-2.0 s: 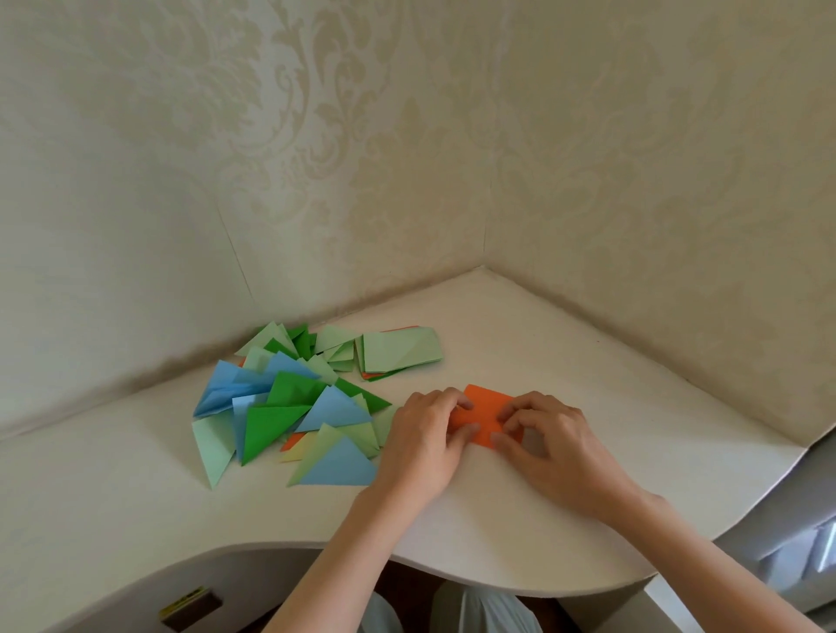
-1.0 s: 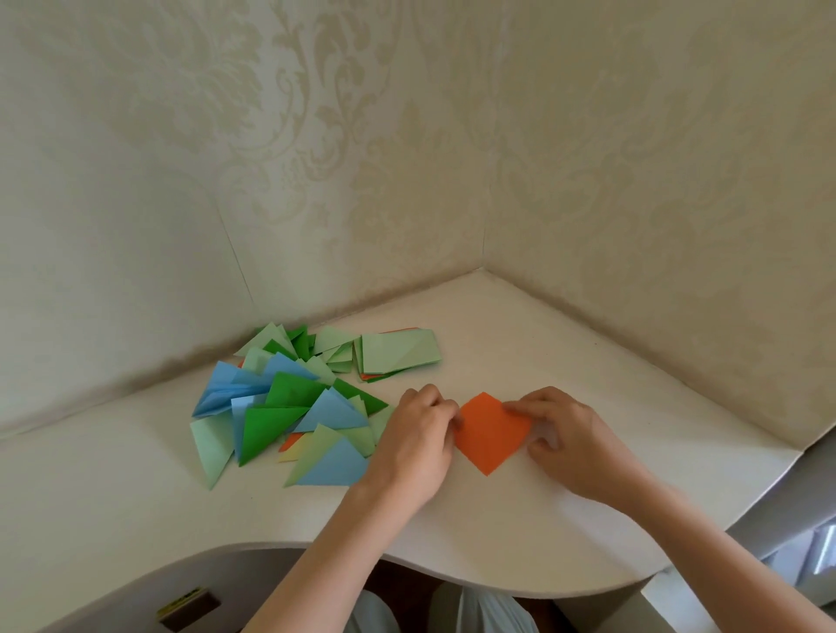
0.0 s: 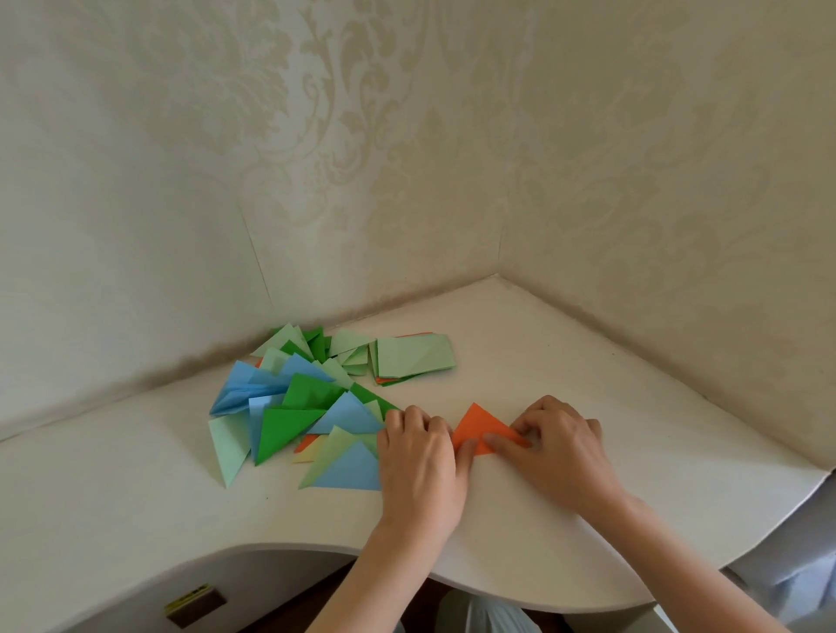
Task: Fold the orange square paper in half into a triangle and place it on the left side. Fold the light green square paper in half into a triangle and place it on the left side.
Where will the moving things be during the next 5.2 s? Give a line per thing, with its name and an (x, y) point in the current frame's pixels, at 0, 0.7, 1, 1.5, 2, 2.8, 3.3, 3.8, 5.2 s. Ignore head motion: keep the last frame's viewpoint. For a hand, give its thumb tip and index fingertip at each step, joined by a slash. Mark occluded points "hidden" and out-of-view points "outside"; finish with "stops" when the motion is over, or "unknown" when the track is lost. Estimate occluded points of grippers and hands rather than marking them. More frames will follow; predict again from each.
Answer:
orange paper: (482, 428) (481, 437) (485, 437) (502, 443) (425, 409) (370, 433) stops
light green paper: (414, 355) (414, 355) (414, 355) (414, 355) (414, 355) (400, 352) (456, 395) (509, 421) (484, 431)
left hand: (472, 444)/(446, 448) (446, 440)/(445, 432) (468, 435)/(456, 424) (455, 479)/(466, 446) (410, 393)/(404, 387) (365, 428)/(359, 414) (442, 416)/(440, 388) (498, 453)/(496, 449) (453, 449)/(482, 422)
right hand: (487, 429)/(513, 442) (512, 438)/(523, 425) (513, 438)/(521, 429) (516, 435)/(520, 427) (467, 389)/(463, 374) (431, 374)/(423, 380) (473, 395)/(475, 398) (503, 460)/(506, 453) (493, 449)/(497, 450)

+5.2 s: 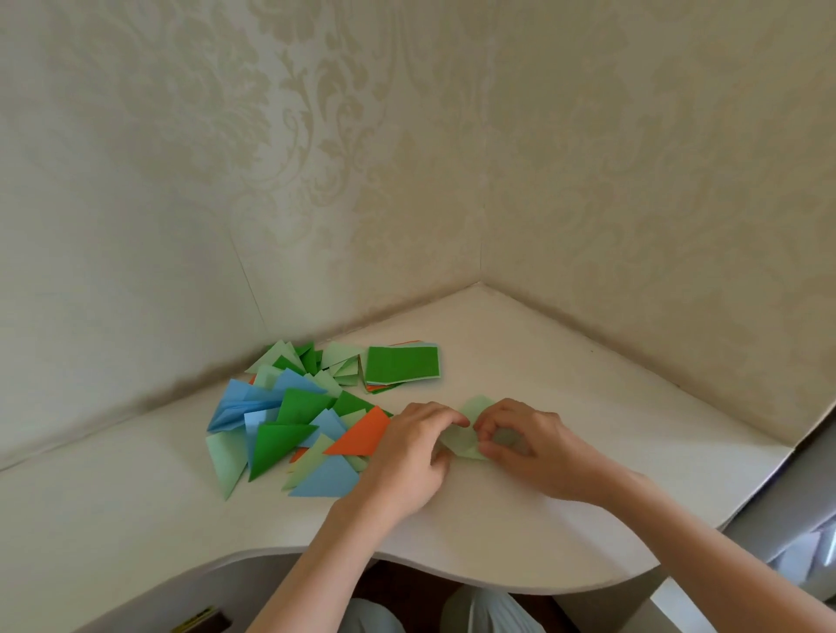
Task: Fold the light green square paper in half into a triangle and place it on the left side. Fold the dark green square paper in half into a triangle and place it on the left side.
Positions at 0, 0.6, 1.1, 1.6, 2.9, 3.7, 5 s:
light green paper: (469, 429) (479, 427) (476, 429) (482, 433) (473, 424) (473, 432) (358, 411)
left hand: (441, 449)/(467, 422) (471, 436)/(469, 421) (461, 439)/(461, 420) (445, 431)/(467, 434) (469, 439)/(451, 434) (459, 419)/(454, 411) (341, 423)/(330, 398)
right hand: (478, 446)/(482, 447) (488, 450)/(492, 450) (480, 447)/(485, 406) (516, 435)/(489, 401) (473, 427)/(501, 432) (500, 433)/(495, 420) (434, 397)/(424, 397)

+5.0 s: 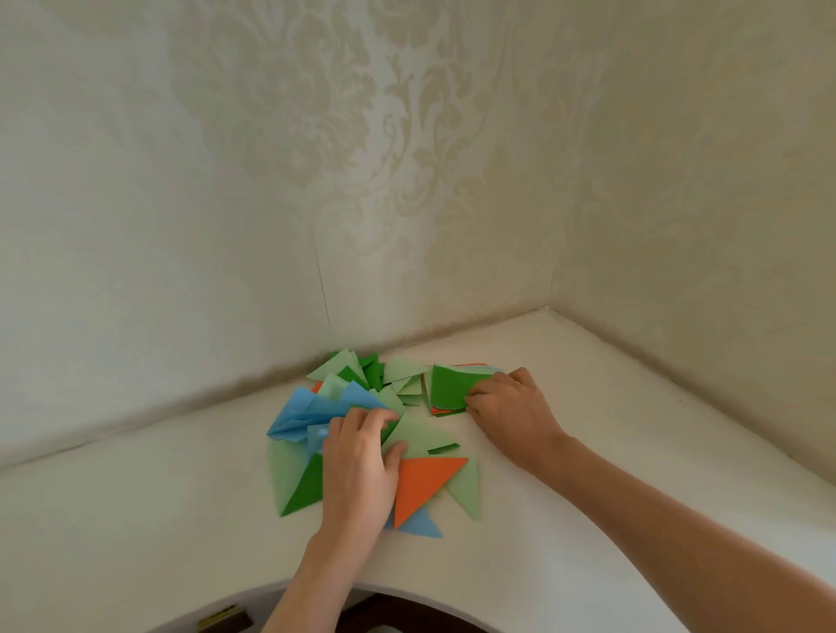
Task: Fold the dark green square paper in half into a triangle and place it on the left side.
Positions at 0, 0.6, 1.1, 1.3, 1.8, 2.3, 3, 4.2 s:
dark green paper: (455, 386) (524, 425) (572, 475) (572, 470) (566, 473) (553, 474) (570, 480) (577, 489)
left hand: (404, 446)/(395, 419) (505, 459)/(505, 423) (553, 498)/(549, 491) (557, 490)/(545, 488) (539, 483)/(542, 475) (513, 496)/(546, 458) (555, 485)/(551, 466) (554, 481)/(551, 476)
right hand: (497, 428)/(489, 428) (542, 432)/(544, 429) (597, 511)/(570, 493) (560, 497)/(568, 493) (555, 494)/(563, 469) (546, 475)/(543, 476) (573, 508)/(581, 505) (613, 504)/(577, 463)

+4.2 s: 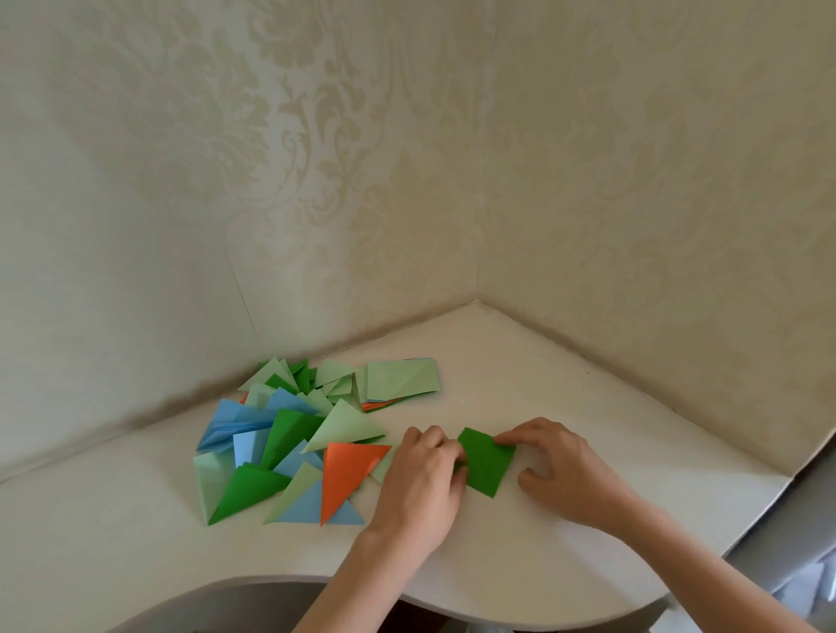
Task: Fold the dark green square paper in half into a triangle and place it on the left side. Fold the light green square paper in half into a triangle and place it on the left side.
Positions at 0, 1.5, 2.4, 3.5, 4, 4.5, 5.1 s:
dark green paper: (485, 461) (464, 459) (386, 418) (325, 434) stops
light green paper: (402, 378) (402, 378) (402, 378) (435, 405) (482, 440) stops
left hand: (467, 456)/(467, 453) (426, 459)/(433, 450) (372, 404)/(370, 395) (419, 439)/(415, 412) (467, 474)/(476, 466) (493, 488)/(480, 477) (483, 473)/(472, 457)
right hand: (521, 471)/(489, 438) (487, 463)/(495, 451) (454, 411)/(452, 401) (439, 420)/(451, 408) (532, 464)/(491, 465) (490, 487)/(490, 472) (480, 482)/(492, 472)

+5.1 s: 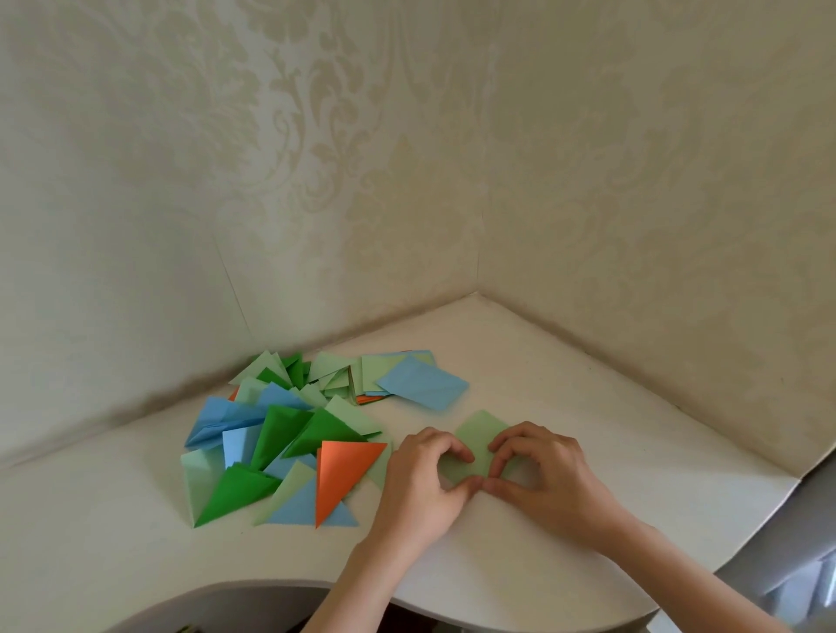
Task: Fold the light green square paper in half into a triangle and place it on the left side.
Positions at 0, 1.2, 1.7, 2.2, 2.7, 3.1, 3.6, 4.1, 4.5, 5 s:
light green paper: (478, 440) (474, 454) (474, 448) (473, 454) (489, 466) (484, 466) (474, 454) (470, 463) (474, 462) (427, 432)
left hand: (483, 473)/(472, 456) (462, 478)/(464, 480) (478, 462)/(463, 445) (441, 467)/(445, 446) (507, 487)/(462, 478) (468, 489)/(462, 479) (473, 470)/(449, 470) (434, 466)/(439, 455) (466, 459)/(451, 446) (416, 423)/(409, 402)
right hand: (480, 482)/(492, 471) (494, 501)/(495, 486) (477, 472)/(499, 482) (490, 476)/(481, 430) (536, 470)/(510, 466) (497, 480)/(499, 460) (479, 455)/(503, 463) (500, 470)/(515, 449) (504, 471)/(514, 453) (483, 431)/(482, 410)

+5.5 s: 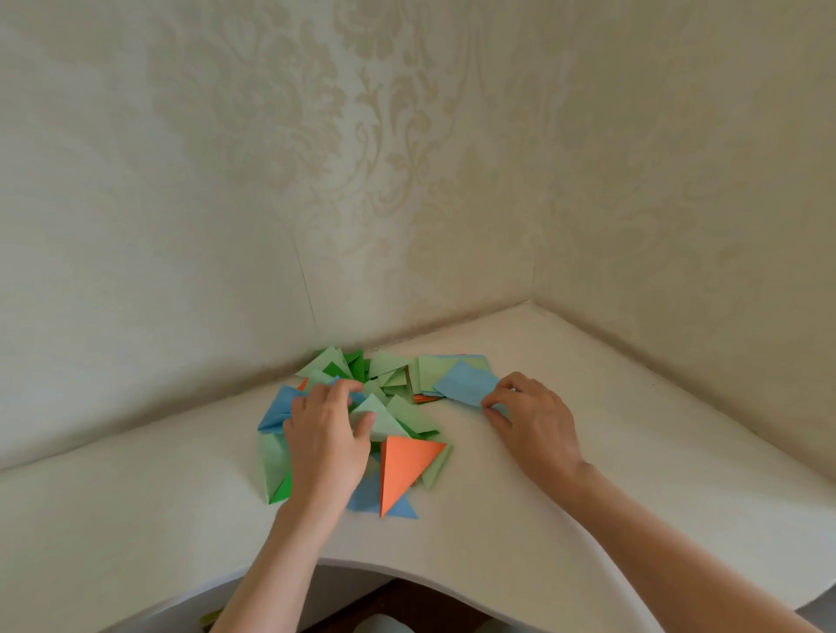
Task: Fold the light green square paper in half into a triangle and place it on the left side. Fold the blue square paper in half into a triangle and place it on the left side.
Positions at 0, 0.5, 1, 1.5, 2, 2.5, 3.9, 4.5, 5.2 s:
light green paper: (379, 418) (364, 438) stops
blue paper: (466, 385) (529, 434) (533, 444) (532, 442) (530, 446) (531, 453) (550, 471) (543, 475) (538, 473)
left hand: (369, 414)/(359, 392) (499, 475)/(508, 437) (544, 492)/(527, 476) (529, 478)/(518, 474) (508, 476)/(517, 462) (506, 472)/(521, 472) (525, 472)/(527, 473) (518, 497)/(513, 491) (516, 481)/(503, 471)
right hand: (492, 413)/(489, 408) (573, 446)/(568, 441) (552, 495)/(536, 482) (534, 484)/(532, 464) (518, 489)/(528, 479) (546, 480)/(547, 473) (584, 464)/(558, 450) (552, 491)/(560, 483) (546, 480)/(561, 458)

